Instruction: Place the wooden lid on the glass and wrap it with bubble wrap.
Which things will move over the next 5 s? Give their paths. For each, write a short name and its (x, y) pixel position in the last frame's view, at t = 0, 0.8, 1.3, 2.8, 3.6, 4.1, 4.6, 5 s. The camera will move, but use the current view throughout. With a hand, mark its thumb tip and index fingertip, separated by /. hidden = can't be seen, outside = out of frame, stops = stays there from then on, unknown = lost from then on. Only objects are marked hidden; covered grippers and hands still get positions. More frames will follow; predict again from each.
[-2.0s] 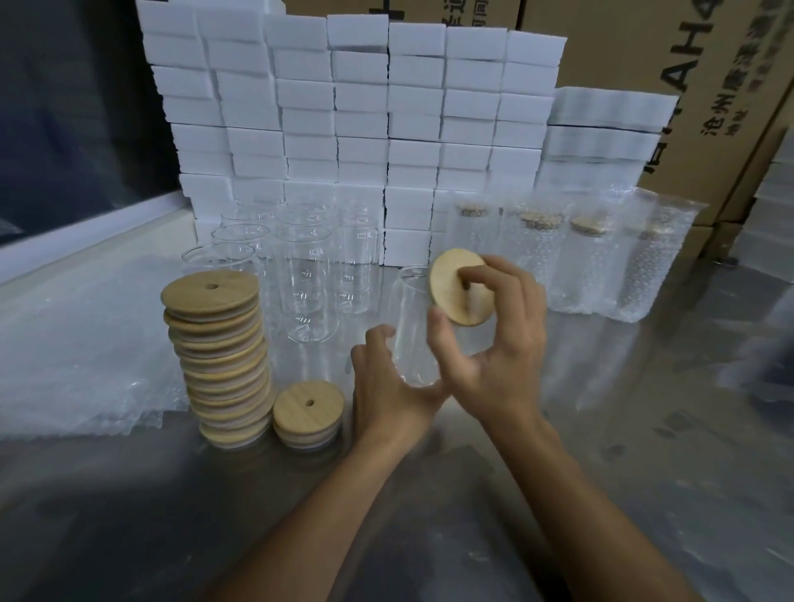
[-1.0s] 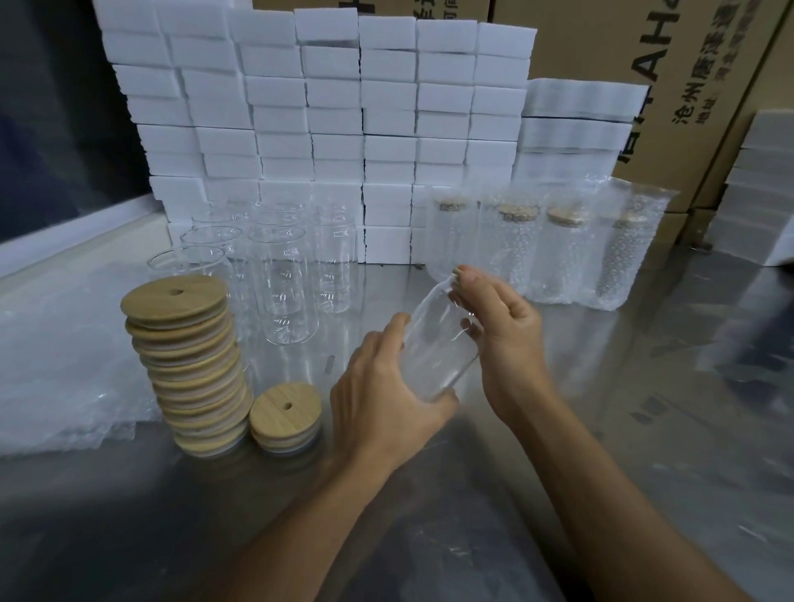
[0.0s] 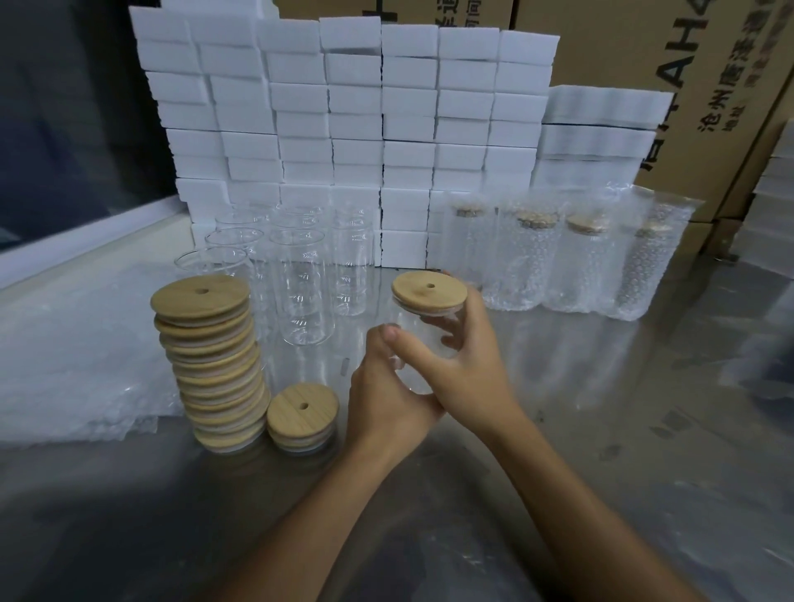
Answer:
clear glass tumbler: (426, 339) (428, 335) (424, 338) (454, 306) stops
round wooden lid: (429, 290) (440, 278) (441, 279) (461, 264) stops
bubble wrap pouch: hidden hidden (156, 218) (389, 203) (362, 311) (387, 316) (395, 308) (399, 313)
left hand: (455, 384)/(410, 338) (407, 284)/(420, 245) (139, 197)/(150, 188) (401, 260)/(406, 257) (432, 306)/(426, 321) (439, 355)/(434, 344) (383, 321)/(397, 316) (368, 313)/(380, 308)
right hand: (385, 335)/(426, 283) (403, 346)/(437, 307) (404, 346)/(437, 306) (478, 305)/(481, 283) (420, 335)/(431, 350) (405, 361)/(452, 377) (405, 336)/(422, 346) (413, 326)/(425, 339)

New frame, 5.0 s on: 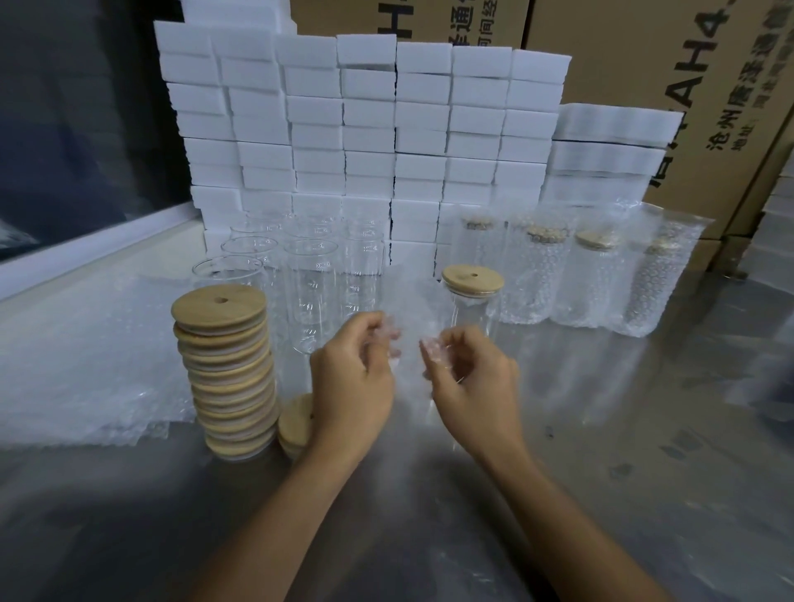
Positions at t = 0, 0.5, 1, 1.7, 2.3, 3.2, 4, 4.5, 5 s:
clear glass tumbler: (466, 317) (466, 317) (473, 332) (448, 302) (453, 308) (420, 330) (418, 335) (420, 342) (453, 343)
round wooden lid: (473, 278) (473, 278) (481, 276) (515, 249) (522, 275) (452, 317) (429, 349) (438, 366) (454, 344)
bubble wrap pouch: (411, 325) (406, 326) (403, 342) (400, 340) (401, 331) (398, 326) (391, 318) (407, 325) (465, 335)
left hand: (380, 325)/(392, 320) (380, 347)/(399, 349) (372, 371)/(388, 335) (409, 362)/(398, 295) (399, 366)/(362, 290) (382, 372)/(378, 293) (396, 386)/(413, 293) (412, 383)/(459, 321) (498, 416)/(448, 309)
right hand: (424, 339)/(436, 353) (448, 328)/(492, 300) (433, 339)/(475, 321) (447, 294)/(411, 300) (414, 351)/(427, 298) (408, 359)/(401, 325) (414, 354)/(440, 323) (466, 329)/(478, 358) (521, 322)/(502, 332)

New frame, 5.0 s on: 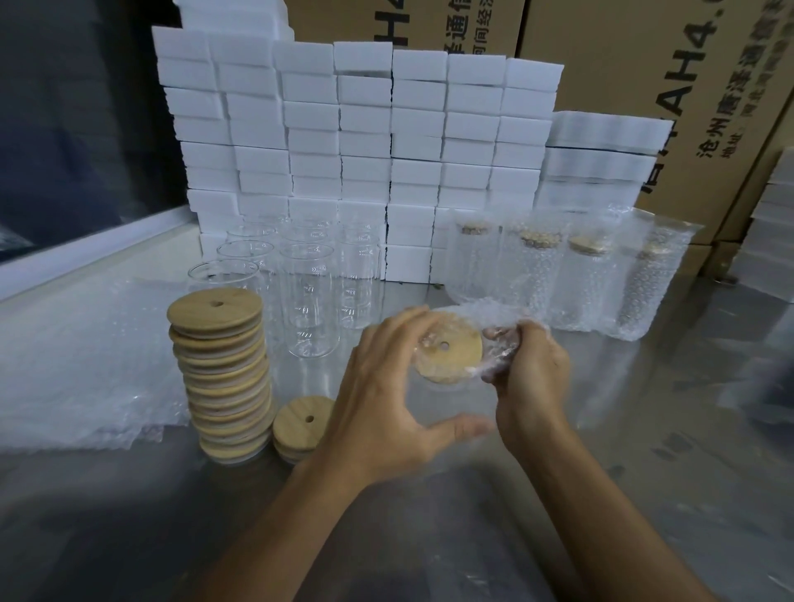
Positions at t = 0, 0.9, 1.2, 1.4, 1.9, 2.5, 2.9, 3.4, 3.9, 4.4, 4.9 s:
clear glass tumbler: (447, 346) (431, 343) (478, 338) (452, 353) (464, 341) (463, 309) (456, 277) (468, 271) stops
round wooden lid: (448, 348) (421, 317) (499, 266) (462, 274) (469, 284) (474, 265) (465, 240) (482, 234) stops
bubble wrap pouch: (459, 339) (434, 328) (481, 328) (455, 343) (465, 326) (465, 300) (458, 270) (470, 264) stops
left hand: (491, 419)/(442, 313) (450, 346)/(410, 287) (502, 389)/(455, 323) (490, 394)/(447, 333) (471, 411)/(411, 319) (466, 428)/(459, 413) (465, 428)/(459, 416) (467, 427)/(460, 413) (450, 414)/(447, 411) (442, 409)/(436, 428) (434, 410)/(427, 428)
right hand: (514, 326)/(496, 336) (397, 377)/(435, 302) (485, 307)/(455, 302) (466, 305)/(432, 303) (420, 387)/(413, 365) (435, 334)/(479, 321) (438, 300)/(483, 296) (467, 295)/(485, 303) (452, 302)/(455, 310) (319, 287)/(293, 248) (274, 303)/(256, 296)

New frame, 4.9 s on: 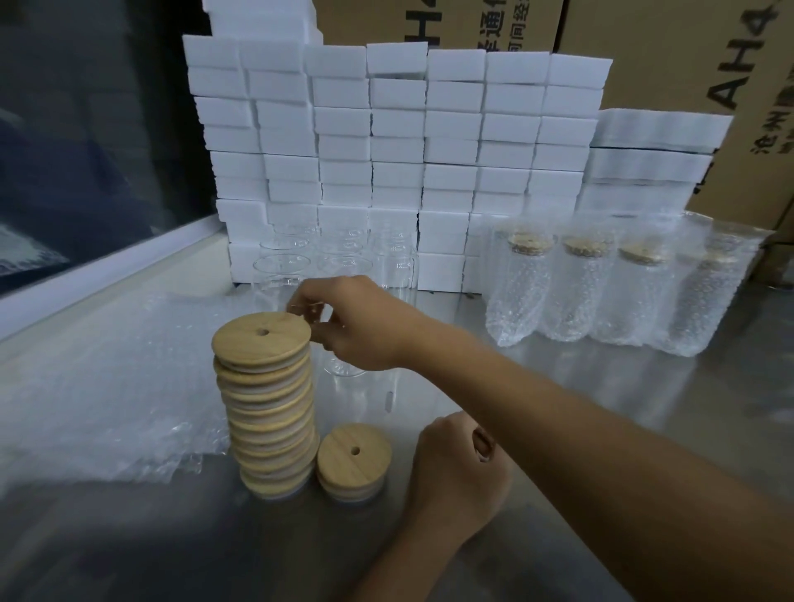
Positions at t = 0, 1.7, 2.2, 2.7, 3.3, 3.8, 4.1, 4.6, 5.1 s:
clear glass tumbler: (283, 302) hidden hidden (486, 380) (536, 410) (556, 423) (578, 436) (535, 421) (526, 384)
round wooden lid: (355, 454) (355, 454) (342, 459) (526, 324) (546, 327) (559, 326) (564, 331) (503, 326) (503, 310)
right hand: (315, 324)/(296, 316) (404, 388)/(410, 370) (327, 486)/(350, 444) (497, 336)/(520, 322) (545, 314)/(535, 318) (557, 316)/(532, 314) (574, 314)/(533, 313) (447, 373)/(497, 312) (462, 407)/(489, 348)

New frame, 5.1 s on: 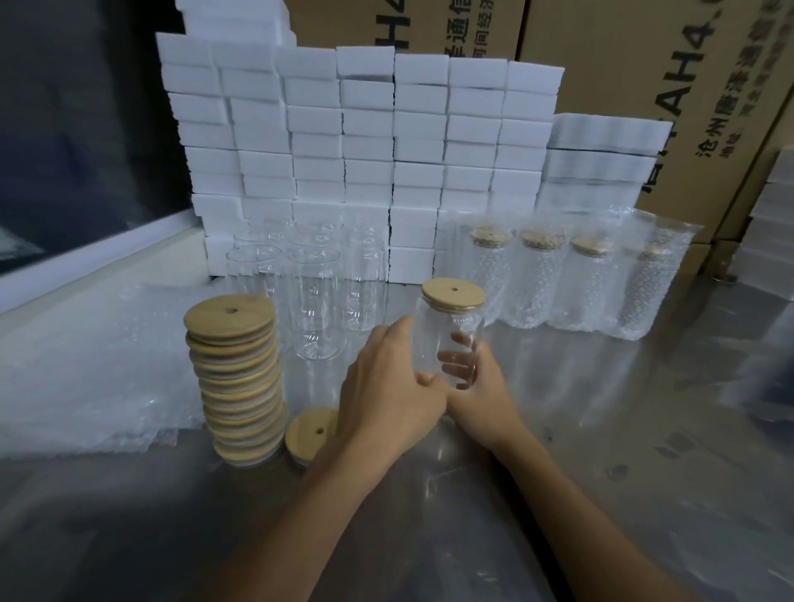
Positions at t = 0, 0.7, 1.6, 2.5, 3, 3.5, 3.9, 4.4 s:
clear glass tumbler: (445, 341) (438, 352) (486, 332) (486, 332) (486, 332) (486, 332) (486, 332) (509, 301)
round wooden lid: (453, 293) (454, 294) (481, 285) (481, 285) (481, 285) (481, 285) (481, 285) (565, 257)
bubble wrap pouch: hidden (145, 354) (410, 232) (379, 342) (389, 346) (396, 351) stops
left hand: (435, 369)/(411, 308) (179, 327)/(160, 335) (379, 249)/(395, 251) (422, 339)/(425, 357) (379, 350)/(394, 348) (358, 357)/(347, 353) (367, 369)/(401, 349) (393, 381)/(392, 327)
right hand: (417, 380)/(447, 331) (412, 376)/(447, 333) (450, 338)/(504, 316) (423, 358)/(427, 361) (417, 352)/(433, 355) (447, 336)/(450, 336) (449, 344)/(515, 307) (504, 292)/(473, 298)

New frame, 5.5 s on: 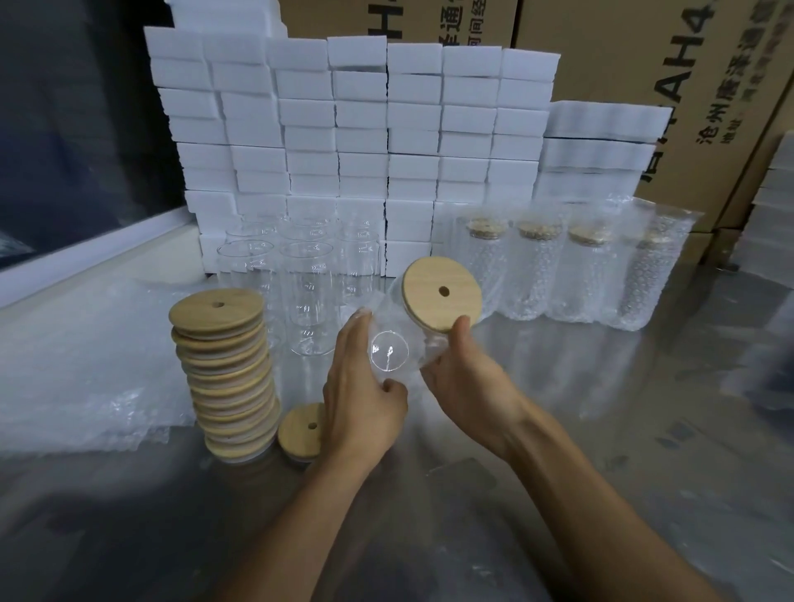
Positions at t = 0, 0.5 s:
round wooden lid: (442, 294) (413, 336)
bubble wrap pouch: (388, 338) (402, 324)
left hand: (390, 382)/(365, 309) (403, 379)/(383, 301)
right hand: (419, 318)/(405, 318) (399, 364)/(421, 321)

